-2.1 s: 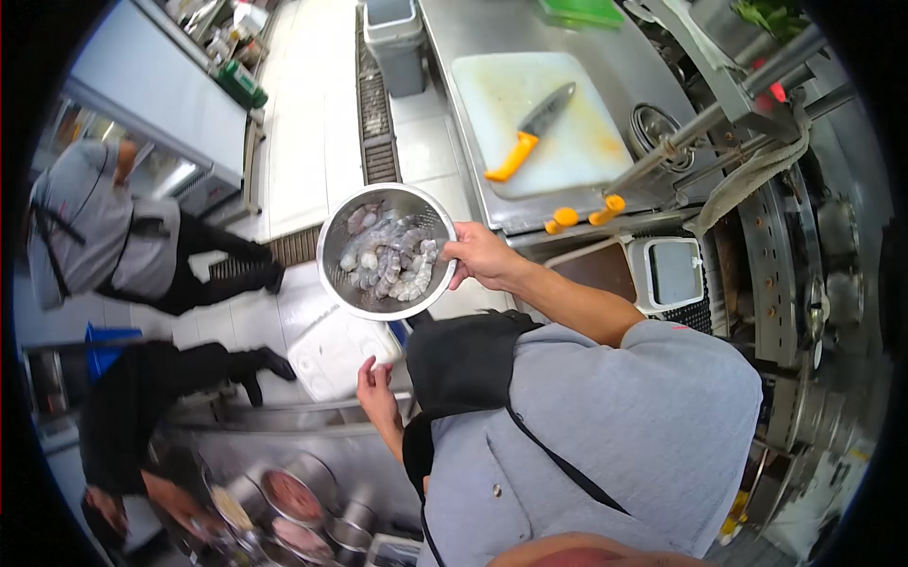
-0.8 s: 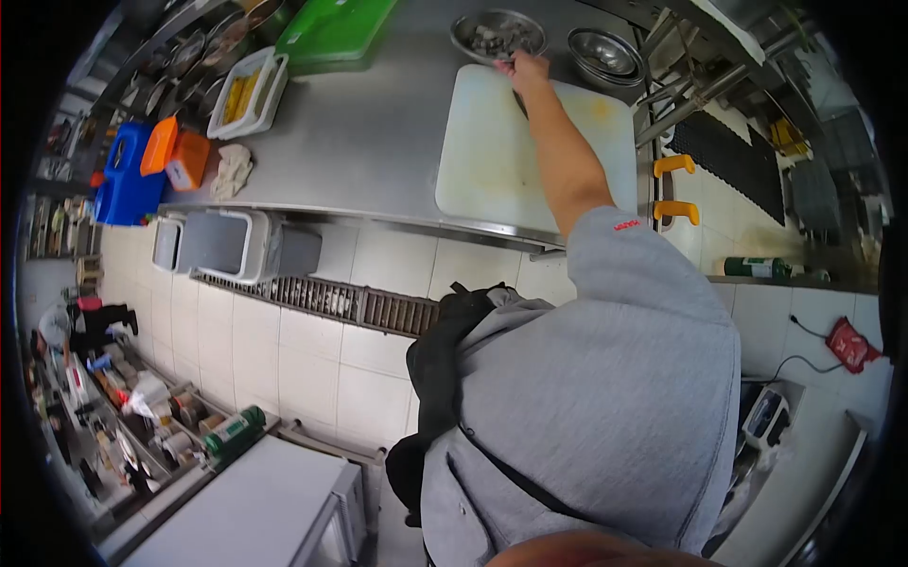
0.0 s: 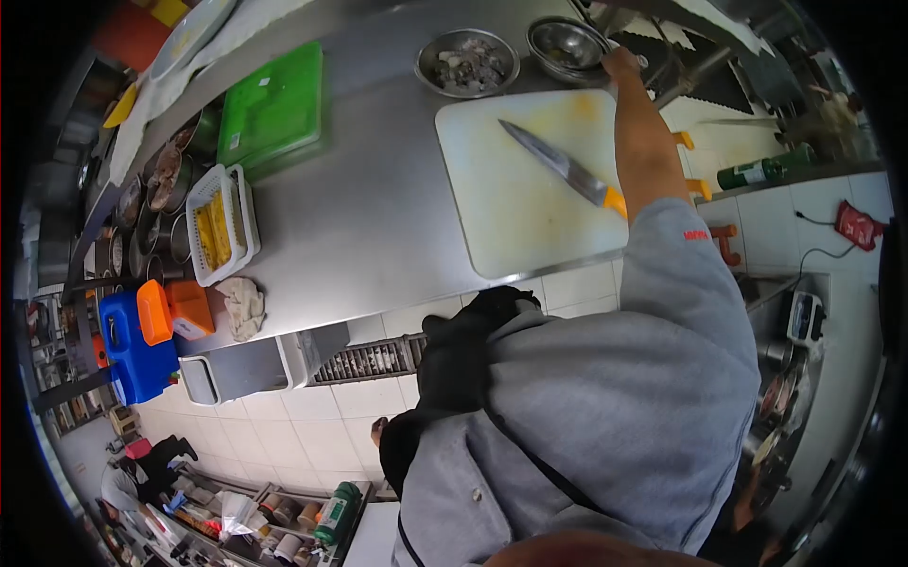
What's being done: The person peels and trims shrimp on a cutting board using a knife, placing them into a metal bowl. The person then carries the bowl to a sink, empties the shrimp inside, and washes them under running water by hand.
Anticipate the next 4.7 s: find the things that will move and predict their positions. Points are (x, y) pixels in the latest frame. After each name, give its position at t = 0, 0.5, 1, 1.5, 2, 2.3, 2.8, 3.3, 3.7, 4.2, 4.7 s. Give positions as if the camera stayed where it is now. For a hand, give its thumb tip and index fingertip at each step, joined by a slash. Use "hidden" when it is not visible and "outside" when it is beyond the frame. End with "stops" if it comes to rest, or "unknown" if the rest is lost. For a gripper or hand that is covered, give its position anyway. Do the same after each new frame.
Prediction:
steel mixing bowl: (567, 45) (570, 45) (597, 18) (528, 47) (460, 174) (393, 261) (320, 276) (344, 235) (487, 233) (410, 242) (320, 234)
off-white cleaning cloth: (243, 306) (243, 306) (243, 306) (243, 306) (243, 306) (248, 305) (320, 257) (292, 287) (376, 238) (294, 298) (262, 300)
left hand: (375, 412)/(378, 411) (395, 380)/(397, 380) (398, 384)/(401, 385) (398, 378)/(402, 379) (266, 352)/(257, 354) (254, 281)/(240, 281) (343, 283)/(336, 263) (277, 301)/(271, 285) (392, 282)/(384, 259) (293, 314)/(280, 297) (305, 253)/(279, 236)
right hand: (600, 54)/(608, 59) (604, 31)/(607, 24) outside (567, 45)/(565, 40) (478, 148)/(470, 144) (411, 243)/(406, 240) (333, 279)/(340, 277) (365, 243)/(371, 237) (519, 265)/(525, 255) (461, 257)/(464, 262) (621, 216)/(627, 198)

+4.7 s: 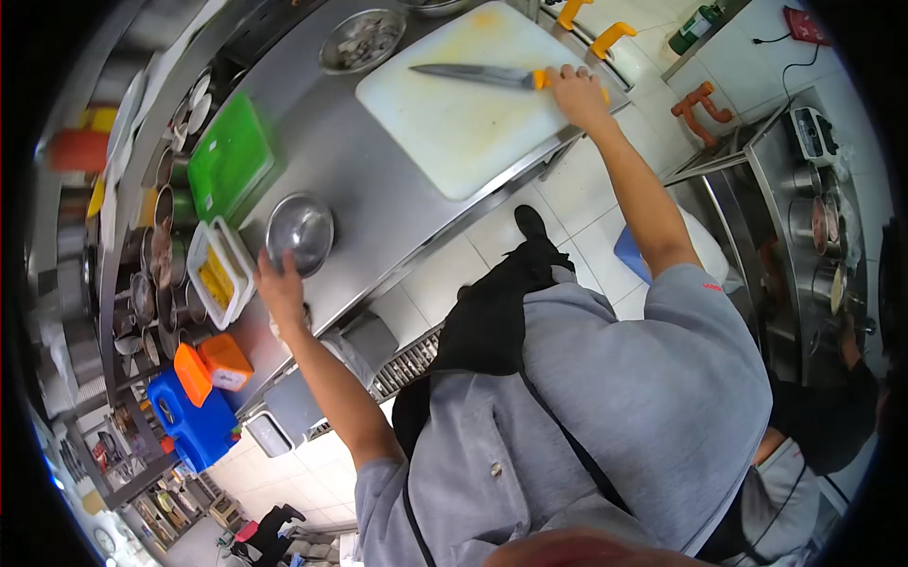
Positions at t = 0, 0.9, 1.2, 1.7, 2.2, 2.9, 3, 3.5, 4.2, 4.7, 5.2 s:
yellow-handled chef's knife: (511, 78) (522, 80) (587, 115) (624, 176) (591, 134) (595, 150) (594, 151) (564, 147) (568, 187) (589, 202) (594, 159)
raw shrimp: hidden hidden hidden hidden hidden (503, 90) (500, 91) (505, 93) (503, 110) (504, 109) (486, 107)
left hand: (286, 249)/(262, 248) (285, 172)/(263, 182) (266, 176)/(254, 183) (332, 100)/(321, 102) (359, 51)/(350, 47) (495, 93)/(503, 89) (493, 100)/(492, 96) (499, 97)/(495, 98) (493, 100)/(488, 111) (489, 94)/(481, 96) (462, 110)/(471, 97)
right hand: (560, 91)/(556, 72) (573, 107)/(557, 89) (603, 124)/(580, 97) (652, 219)/(646, 205) (623, 182)/(625, 176) (616, 172)/(610, 173) (605, 168)/(607, 172) (579, 155)/(582, 163) (585, 203)/(593, 211) (609, 226)/(623, 232) (612, 180)/(624, 189)

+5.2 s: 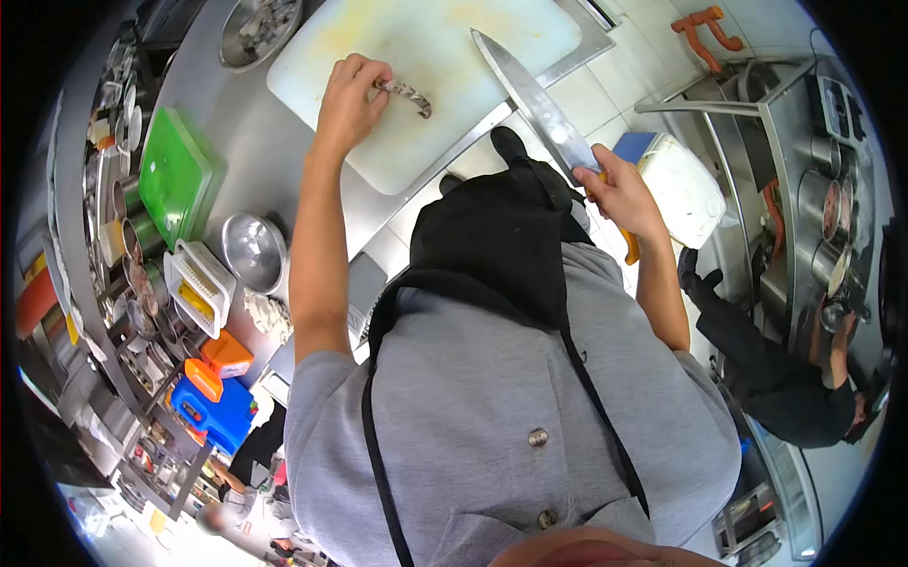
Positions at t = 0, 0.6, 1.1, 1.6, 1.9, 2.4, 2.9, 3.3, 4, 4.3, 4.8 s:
yellow-handled chef's knife: (556, 136) (505, 94) (508, 85) (548, 107) (551, 113) (535, 124) (529, 182) (522, 221) (526, 116) (527, 102) (567, 121)
raw shrimp: (404, 94) (213, 253) (229, 246) (246, 240) (256, 235) hidden hidden hidden hidden hidden hidden
raw shrimp: hidden hidden hidden hidden (426, 21) (463, 62) (456, 86) (453, 89) (233, 236) hidden hidden
left hand: (381, 93)/(388, 76) (229, 245)/(215, 241) (254, 62)/(241, 68) (263, 29)/(250, 31) (425, 39)/(436, 19) (455, 66)/(450, 64) (449, 73)/(440, 84) (452, 71)/(430, 74) (242, 217)/(219, 225) (247, 62)/(238, 56) (261, 46)/(249, 44)
right hand: (576, 170)/(592, 177) (545, 129)/(560, 133) (549, 129)/(564, 134) (570, 144)/(586, 153) (566, 141)/(578, 150) (549, 148)/(561, 159) (545, 215)/(558, 222) (548, 253)/(559, 256) (563, 152)/(578, 155) (564, 141)/(583, 144) (588, 163)/(603, 173)

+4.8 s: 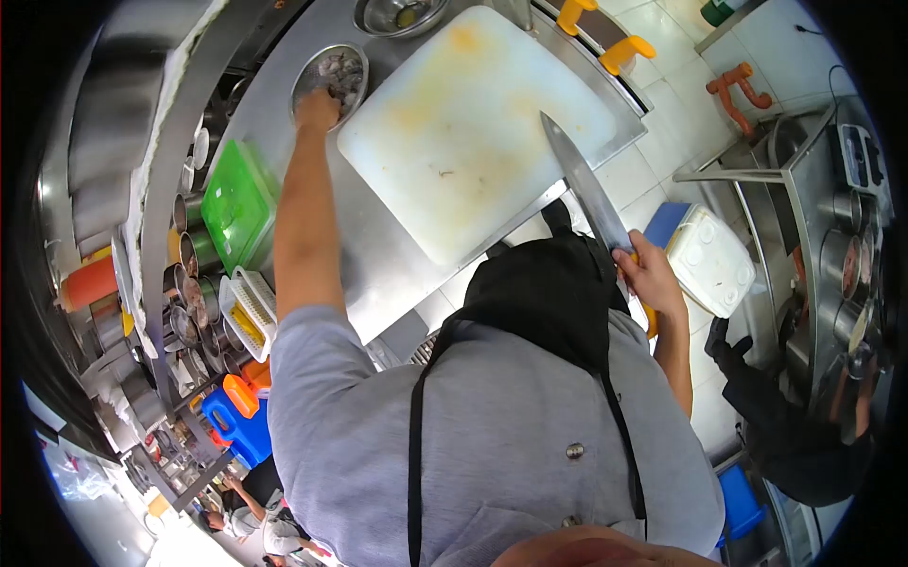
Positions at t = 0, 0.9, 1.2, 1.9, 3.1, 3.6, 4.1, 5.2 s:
yellow-handled chef's knife: (600, 213) (585, 211) (582, 235) (590, 302) (570, 257) (569, 274) (601, 260) (594, 211)
raw shrimp: hidden (537, 148) (534, 154) (531, 171) (518, 164) (515, 164) (515, 150) hidden
left hand: (333, 106)/(321, 100) (529, 151)/(528, 148) (528, 149)/(523, 145) (476, 109)/(458, 105) (518, 168)/(500, 138) (520, 170)/(498, 140) (531, 160)/(503, 132) (324, 92)/(311, 86)
right hand: (615, 252)/(628, 260) (595, 230)/(597, 241) (593, 261)/(598, 271) (595, 340)/(604, 346) (580, 285)/(593, 295) (580, 307)/(591, 314) (613, 299)/(617, 305) (607, 246)/(618, 256)

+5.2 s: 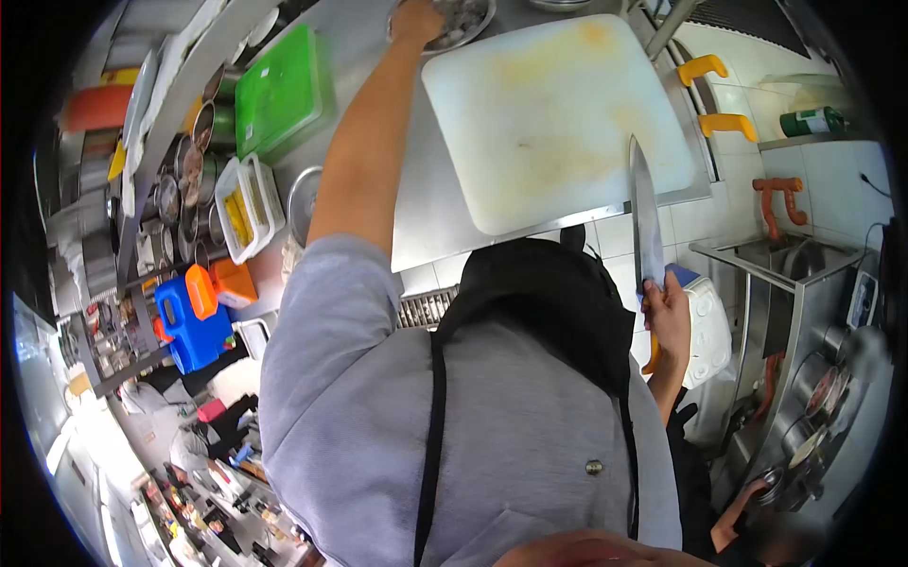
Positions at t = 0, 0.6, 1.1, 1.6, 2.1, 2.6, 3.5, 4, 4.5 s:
yellow-handled chef's knife: (647, 244) (663, 250) (648, 232) (651, 220) (633, 239) (620, 267) (623, 306) (647, 262) (640, 237)
raw shrimp: hidden (460, 7) (602, 147) (628, 139) (610, 150) (609, 164) (608, 163) hidden hidden
left hand: (432, 17)/(420, 6) (461, 4)/outside (587, 131)/(589, 125) (623, 138)/(622, 137) (619, 137)/(607, 136) (609, 162)/(602, 163) (621, 163)/(598, 130) (454, 176)/(445, 152) (428, 44)/(415, 42)
right hand: (646, 279)/(652, 293) (661, 283)/(663, 296) (647, 259)/(648, 271) (650, 240)/(648, 250) (634, 263)/(630, 272) (620, 292)/(619, 304) (620, 336)/(623, 347) (646, 294)/(646, 297) (644, 273)/(648, 281)

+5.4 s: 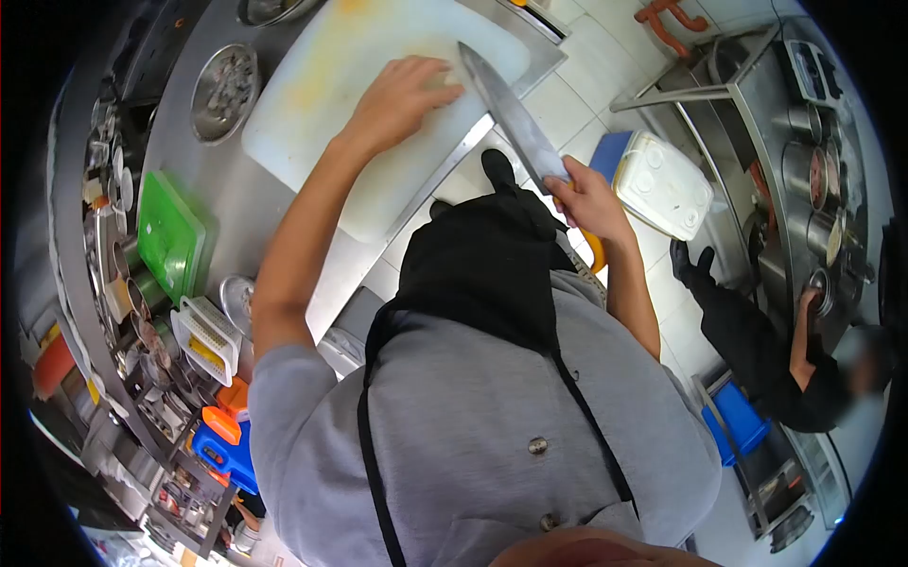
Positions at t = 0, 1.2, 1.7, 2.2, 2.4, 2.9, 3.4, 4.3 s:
yellow-handled chef's knife: (531, 147) (512, 220) (542, 220) (519, 167) (503, 164) (557, 181) (550, 141) (519, 131)
raw shrimp: (438, 81) (434, 116) (431, 93) (244, 282) hidden hidden hidden hidden
raw shrimp: hidden hidden hidden hidden hidden hidden (379, 62) (440, 78)
left hand: (433, 108)/(448, 93) (431, 101)/(426, 115) (453, 103)/(398, 74) (255, 276)/(225, 274) (231, 277)/(215, 279) (245, 95)/(230, 98) (367, 61)/(374, 50) (431, 85)/(434, 77)
right hand: (545, 179)/(560, 189) (525, 252)/(538, 255) (558, 258)/(561, 260) (541, 203)/(544, 205) (527, 194)/(534, 196) (570, 218)/(582, 226) (566, 177)/(577, 187) (531, 153)/(534, 159)

